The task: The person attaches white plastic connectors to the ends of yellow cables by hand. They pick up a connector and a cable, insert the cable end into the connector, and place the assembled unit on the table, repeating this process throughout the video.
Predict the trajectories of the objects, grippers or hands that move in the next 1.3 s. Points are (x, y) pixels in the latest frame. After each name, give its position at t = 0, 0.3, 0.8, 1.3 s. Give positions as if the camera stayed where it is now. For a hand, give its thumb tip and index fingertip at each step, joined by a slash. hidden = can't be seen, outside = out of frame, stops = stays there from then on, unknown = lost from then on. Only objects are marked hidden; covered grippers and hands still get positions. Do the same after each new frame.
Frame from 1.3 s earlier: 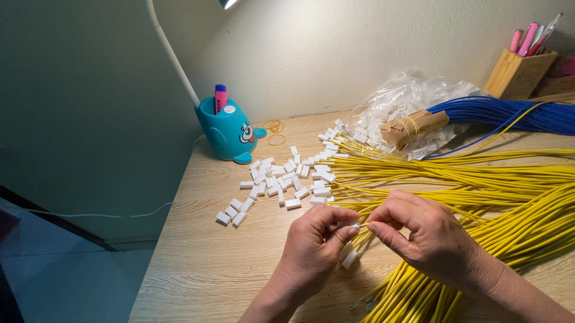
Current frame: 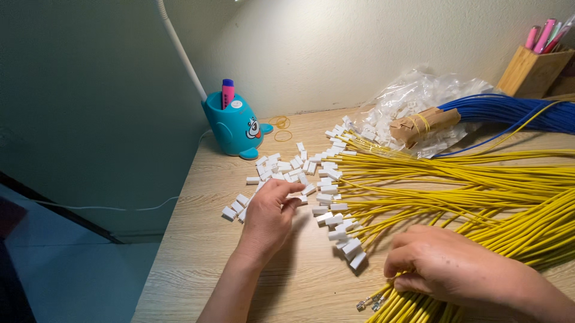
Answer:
white plastic connector: (300, 199) (301, 199) (331, 193) (351, 214)
yellow cable: hidden (383, 292) (376, 263) (382, 219)
left hand: (297, 200)/(304, 186) (302, 204)/(294, 203) (334, 201)/(328, 197) (348, 210)/(352, 203)
right hand: (393, 288)/(393, 282) (385, 286)/(393, 284) (385, 266)/(391, 267) (390, 224)/(390, 229)

